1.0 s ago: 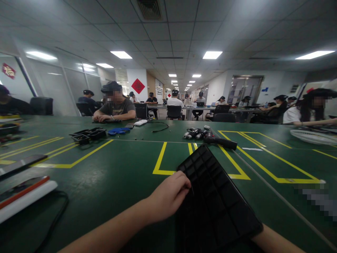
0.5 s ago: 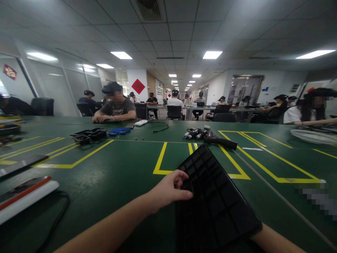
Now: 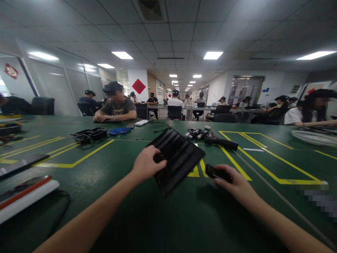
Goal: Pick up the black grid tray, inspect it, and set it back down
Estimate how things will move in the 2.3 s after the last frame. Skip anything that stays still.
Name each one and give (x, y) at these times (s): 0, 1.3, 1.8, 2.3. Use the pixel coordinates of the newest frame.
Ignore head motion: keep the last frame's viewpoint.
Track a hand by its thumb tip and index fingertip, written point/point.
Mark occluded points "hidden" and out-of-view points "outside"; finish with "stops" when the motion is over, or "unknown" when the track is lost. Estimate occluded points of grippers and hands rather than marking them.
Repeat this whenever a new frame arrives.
black grid tray: (174, 160) (106, 157) stops
small black handheld device: (217, 173) (231, 171) stops
left hand: (163, 162)/(159, 158) (157, 161)/(155, 164) unknown
right hand: (220, 177)/(218, 168) (234, 165)/(236, 164) (231, 168)/(233, 165) (231, 173)/(232, 166)

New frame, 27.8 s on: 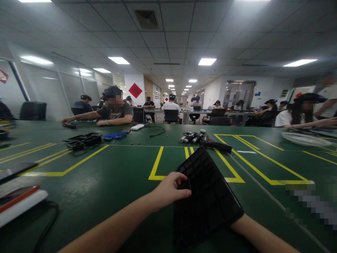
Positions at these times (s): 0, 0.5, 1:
black grid tray: (204, 195) (172, 162) hidden
left hand: (189, 192)/(186, 181) (162, 163)/(158, 161) unknown

